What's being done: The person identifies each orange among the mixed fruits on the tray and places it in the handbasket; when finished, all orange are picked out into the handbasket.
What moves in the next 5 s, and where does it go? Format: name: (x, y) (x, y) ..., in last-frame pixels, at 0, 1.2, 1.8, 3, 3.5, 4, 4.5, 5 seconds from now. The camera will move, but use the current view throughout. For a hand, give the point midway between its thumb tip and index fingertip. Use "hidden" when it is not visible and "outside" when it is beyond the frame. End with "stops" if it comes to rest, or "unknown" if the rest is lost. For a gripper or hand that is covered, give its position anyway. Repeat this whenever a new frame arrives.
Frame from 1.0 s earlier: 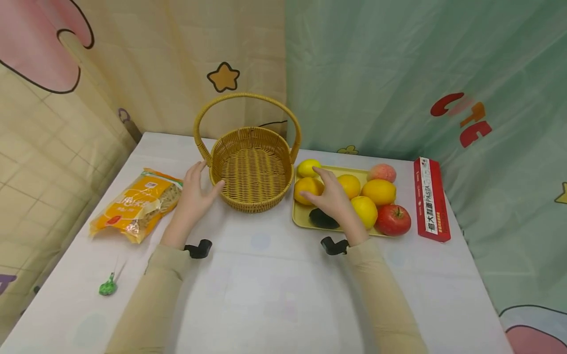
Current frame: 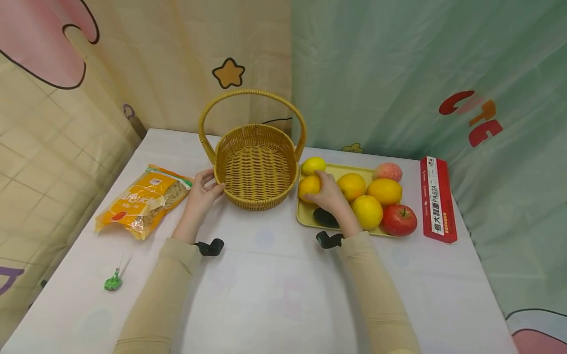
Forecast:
yellow-orange citrus fruit: (310, 188) (302, 173) (255, 169) (242, 168) stops
right hand: (308, 183) (301, 171) (255, 165) (243, 166) (254, 166) (293, 173) (344, 186) (369, 195)

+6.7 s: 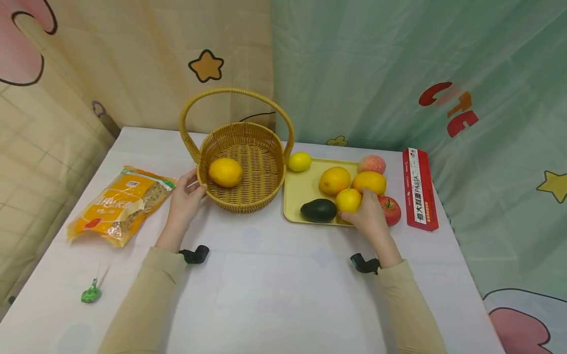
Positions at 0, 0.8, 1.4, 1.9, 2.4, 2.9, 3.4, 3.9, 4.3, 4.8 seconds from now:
bright yellow citrus fruit: (350, 203) (294, 176) (238, 186) (230, 186) stops
right hand: (351, 202) (295, 175) (236, 182) (228, 185) (223, 186) (231, 183) (280, 175) (338, 175) (345, 178) (341, 180)

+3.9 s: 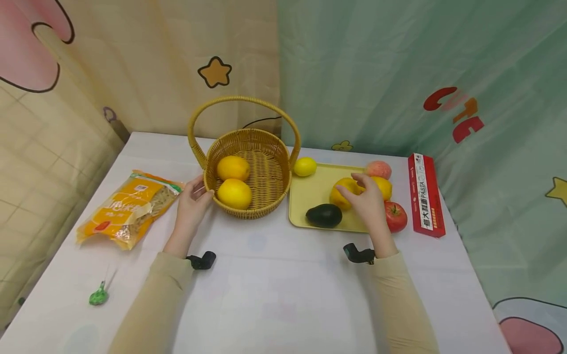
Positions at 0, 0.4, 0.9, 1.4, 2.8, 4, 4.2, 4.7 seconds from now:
yellow-orange citrus fruit: (345, 194) (345, 194) (345, 192) (342, 190) (268, 169) (267, 167) (268, 158) (268, 158)
right hand: (343, 179) (350, 183) (346, 185) (341, 185) (265, 167) (264, 169) (272, 169) (321, 172)

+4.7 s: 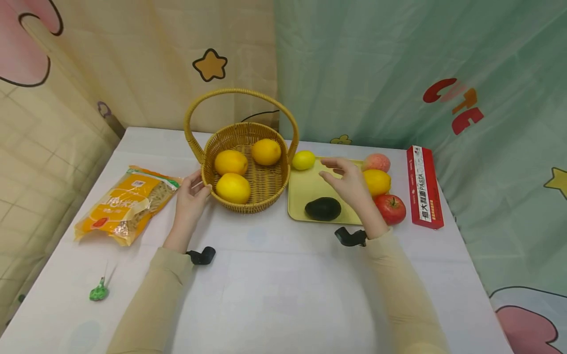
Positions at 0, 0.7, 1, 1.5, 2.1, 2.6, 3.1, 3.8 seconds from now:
yellow-orange citrus fruit: (375, 182) (375, 182) (375, 182) (371, 183) (369, 181) (362, 175) (321, 172) (262, 170)
right hand: (320, 167) (379, 170) (376, 173) (370, 176) (368, 178) (361, 174) (321, 171) (258, 168)

